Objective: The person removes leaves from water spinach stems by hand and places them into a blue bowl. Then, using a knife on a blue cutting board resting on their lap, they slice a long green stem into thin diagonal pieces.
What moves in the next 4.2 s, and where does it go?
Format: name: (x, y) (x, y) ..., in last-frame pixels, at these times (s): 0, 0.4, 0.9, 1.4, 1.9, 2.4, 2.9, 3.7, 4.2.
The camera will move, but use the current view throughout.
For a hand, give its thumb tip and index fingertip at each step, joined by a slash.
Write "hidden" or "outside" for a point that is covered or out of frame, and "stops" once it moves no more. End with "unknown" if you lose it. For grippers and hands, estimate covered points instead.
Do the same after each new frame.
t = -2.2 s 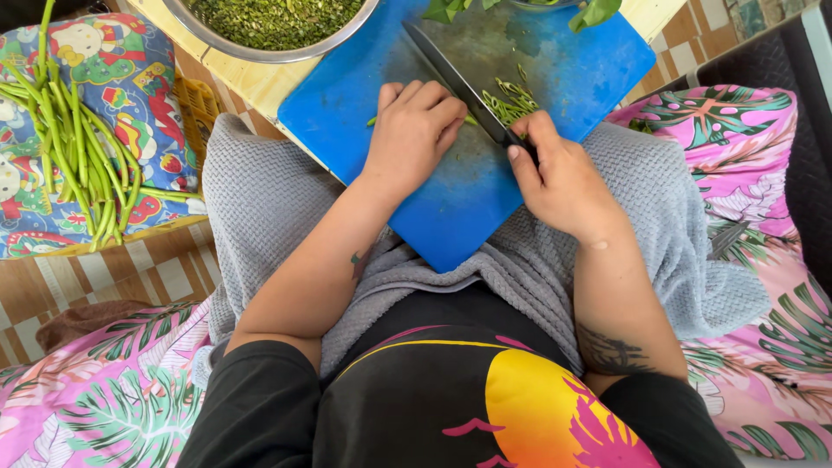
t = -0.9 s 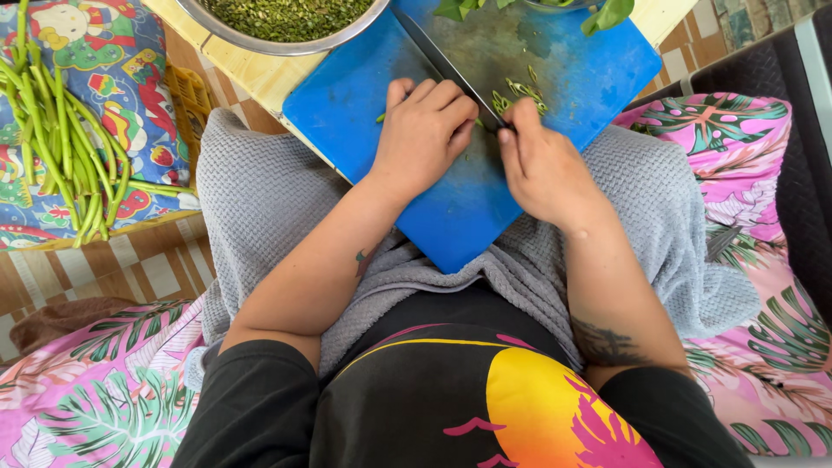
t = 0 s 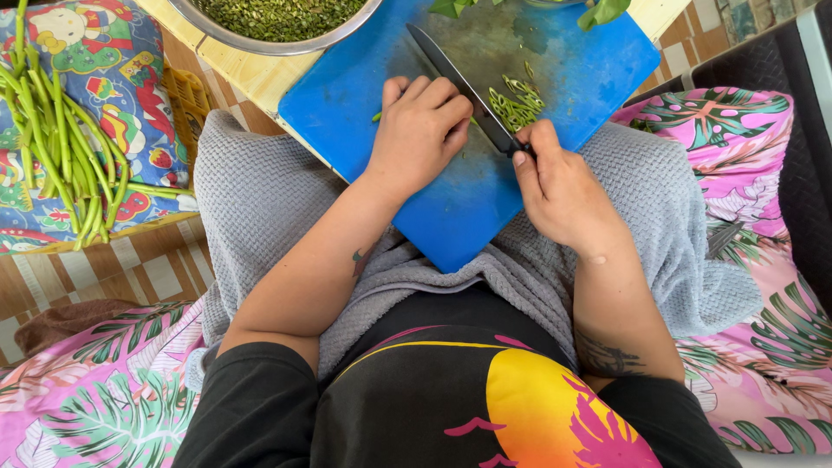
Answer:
black kitchen knife: (480, 105) (458, 83) (485, 109) (482, 106) (456, 83) (470, 98) (496, 107) stops
right hand: (518, 154)/(524, 141) (494, 130)/(503, 118) (524, 149)/(529, 138) (519, 154)/(525, 140) (493, 130)/(502, 115) (507, 142)/(516, 130) (535, 148)/(539, 137) stops

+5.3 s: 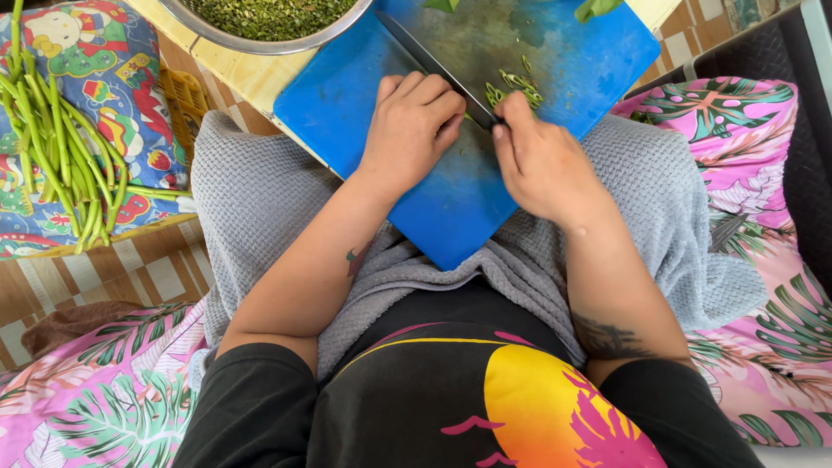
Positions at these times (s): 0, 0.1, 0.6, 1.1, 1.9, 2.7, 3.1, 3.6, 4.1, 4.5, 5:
black kitchen knife: (456, 88) (448, 79) (459, 91) (487, 103) (458, 91) (488, 95) (470, 102) (445, 81) (478, 106) (475, 102) (461, 95)
right hand: (497, 128)/(503, 116) (489, 122)/(498, 106) (497, 132)/(507, 119) (533, 140)/(537, 129) (497, 133)/(505, 118) (532, 135)/(535, 125) (512, 145)/(516, 132) (486, 123)/(494, 111) (524, 144)/(527, 132) (523, 141)/(526, 129) (504, 134)/(509, 121)

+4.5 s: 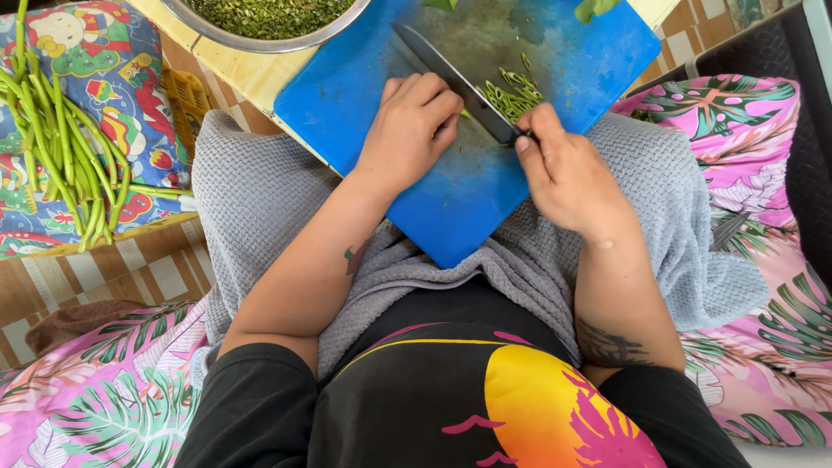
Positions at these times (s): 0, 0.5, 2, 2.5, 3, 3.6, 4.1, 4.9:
black kitchen knife: (474, 101) (460, 95) (476, 106) (446, 81) (483, 110) (475, 106) (464, 99) (482, 109)
right hand: (523, 141)/(526, 129) (504, 134)/(509, 121) (523, 140)/(525, 128) (488, 118)/(497, 106) (532, 142)/(536, 133) (523, 142)/(525, 130) (513, 133)/(514, 118) (530, 140)/(531, 130)

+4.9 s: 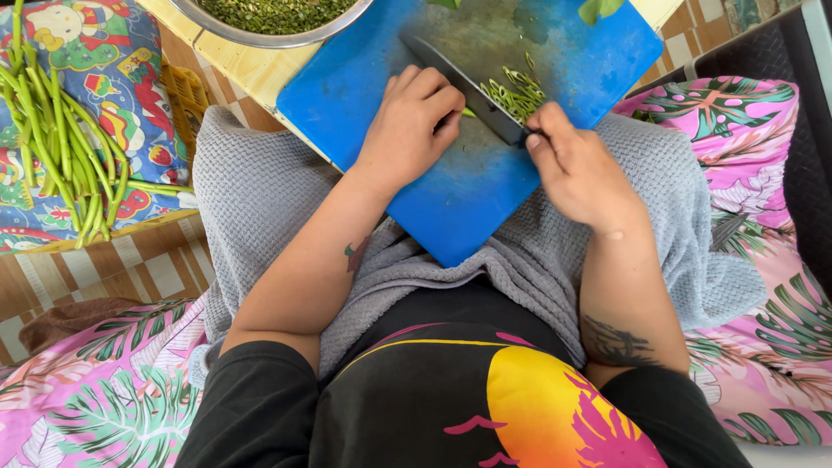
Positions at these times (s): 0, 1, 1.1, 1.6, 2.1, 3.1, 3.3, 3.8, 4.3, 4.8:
black kitchen knife: (484, 105) (451, 81) (445, 77) (487, 104) (476, 103) (468, 99) (484, 104) (477, 103) (448, 81) (468, 99)
right hand: (531, 136)/(532, 126) (495, 114)/(499, 101) (490, 113)/(493, 100) (535, 136)/(536, 126) (524, 136)/(525, 126) (513, 129)/(516, 118) (533, 134)/(533, 126) (526, 135)/(524, 127) (497, 114)/(498, 103) (516, 132)/(517, 120)

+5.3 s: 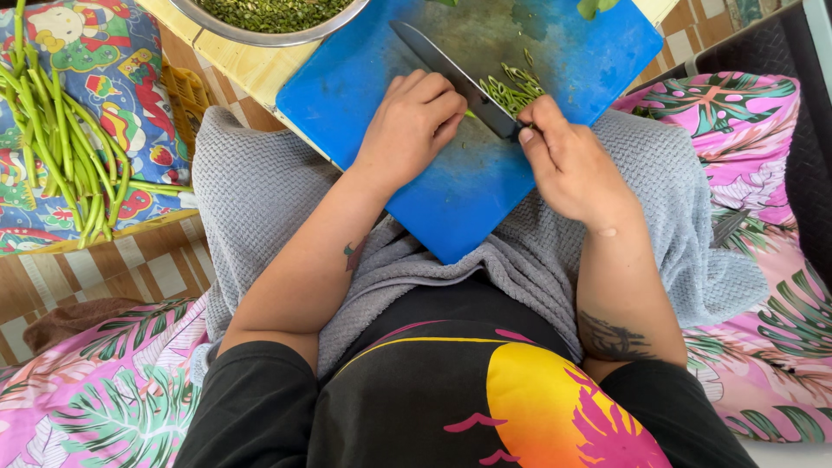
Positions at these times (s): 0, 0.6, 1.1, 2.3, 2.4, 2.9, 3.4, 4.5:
black kitchen knife: (474, 96) (450, 79) (463, 92) (445, 76) (447, 77) (487, 95) (474, 99) (464, 92)
right hand: (526, 132)/(525, 122) (497, 116)/(499, 105) (510, 127)/(513, 115) (489, 113)/(494, 101) (489, 116)/(495, 103) (532, 129)/(533, 119) (519, 133)/(520, 120) (508, 128)/(516, 117)

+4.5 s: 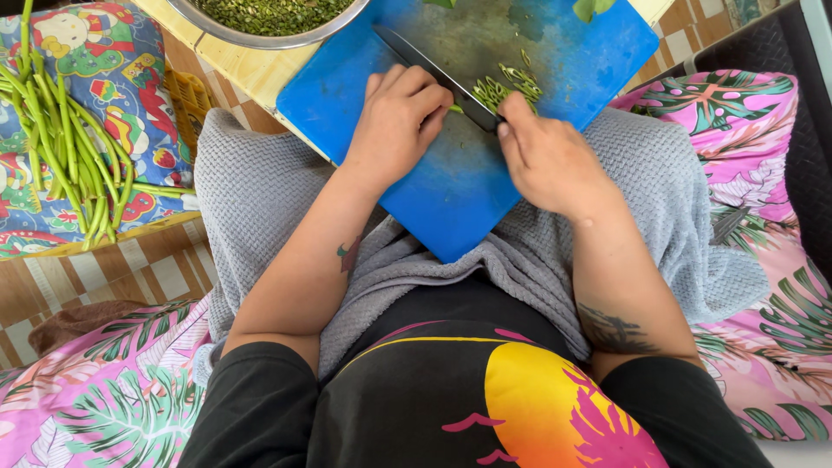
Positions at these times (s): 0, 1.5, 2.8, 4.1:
black kitchen knife: (458, 92) (435, 73) (459, 91) (473, 102)
right hand: (502, 128)/(510, 117) (480, 106)/(483, 94) (505, 126)/(504, 114) (520, 135)/(519, 122)

